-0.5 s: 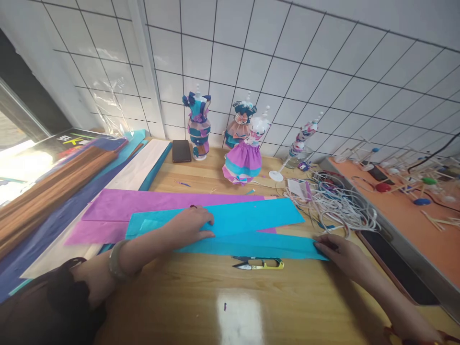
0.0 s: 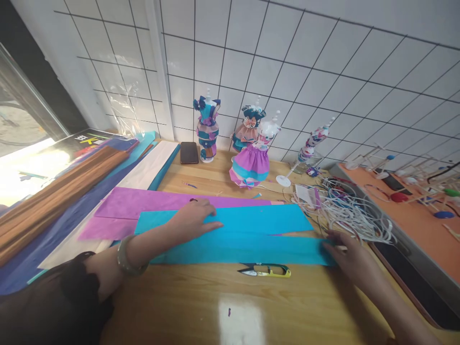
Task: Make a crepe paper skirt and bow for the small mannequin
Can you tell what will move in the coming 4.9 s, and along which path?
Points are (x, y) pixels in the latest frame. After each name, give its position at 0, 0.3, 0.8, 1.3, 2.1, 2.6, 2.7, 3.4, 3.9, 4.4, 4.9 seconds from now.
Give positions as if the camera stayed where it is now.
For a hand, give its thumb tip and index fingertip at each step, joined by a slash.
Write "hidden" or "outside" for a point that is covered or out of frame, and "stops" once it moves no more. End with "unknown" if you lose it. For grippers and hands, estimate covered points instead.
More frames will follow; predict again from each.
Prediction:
wide turquoise crepe paper strip: (225, 220) (223, 222) (217, 224) (212, 199) (217, 195) stops
narrow turquoise crepe paper strip: (236, 250) (236, 250) (236, 250) (236, 250) (236, 250) (236, 250) (236, 250) (236, 250) (232, 250) (253, 236) (245, 235)
left hand: (221, 227)/(214, 218) (215, 221)/(212, 207) (214, 223)/(210, 217) (196, 189)/(200, 189) unknown
right hand: (324, 242)/(323, 234) (293, 217)/(288, 212) (275, 213)/(267, 211) (272, 198)/(266, 197) (291, 240)/(283, 231) (292, 258)/(284, 243) (292, 259)/(284, 243) (296, 250)/(287, 238) (289, 244)/(291, 247) (306, 225)/(302, 231) (264, 226)/(257, 222)

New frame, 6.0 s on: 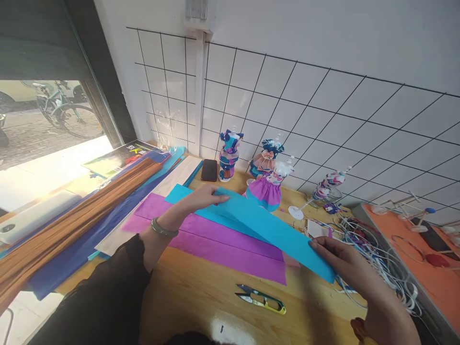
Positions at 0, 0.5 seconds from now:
left hand: (230, 198)/(228, 203) (216, 173)/(220, 180)
right hand: (311, 245)/(310, 255) (314, 255)/(310, 257)

